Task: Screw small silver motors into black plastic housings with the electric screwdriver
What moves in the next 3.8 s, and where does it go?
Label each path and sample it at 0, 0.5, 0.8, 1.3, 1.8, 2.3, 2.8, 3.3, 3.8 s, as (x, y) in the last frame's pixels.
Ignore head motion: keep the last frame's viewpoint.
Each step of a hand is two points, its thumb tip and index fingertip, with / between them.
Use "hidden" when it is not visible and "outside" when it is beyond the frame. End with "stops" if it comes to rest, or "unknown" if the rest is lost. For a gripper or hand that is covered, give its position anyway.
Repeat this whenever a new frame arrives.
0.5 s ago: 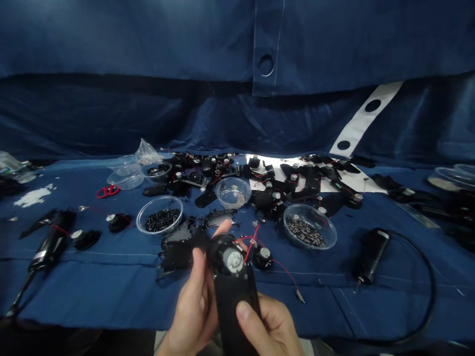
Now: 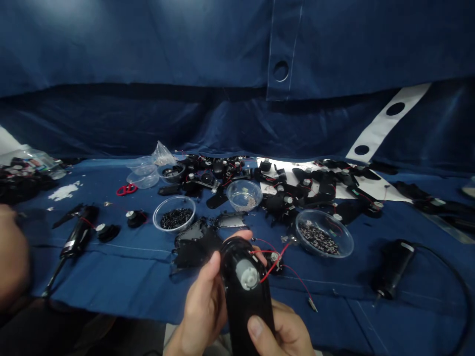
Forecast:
black plastic housing with silver motor and red wires: (246, 296) (243, 290) (247, 283) (244, 288) (248, 290) (250, 285) (252, 280) (253, 277) (255, 274)
left hand: (218, 249)/(240, 231) (214, 246)/(238, 232) (240, 280)/(237, 233) (236, 263)/(236, 235) (238, 266)/(235, 235) (244, 272)/(237, 236) (271, 310)/(246, 245) (271, 304)/(247, 243) (275, 294)/(247, 240)

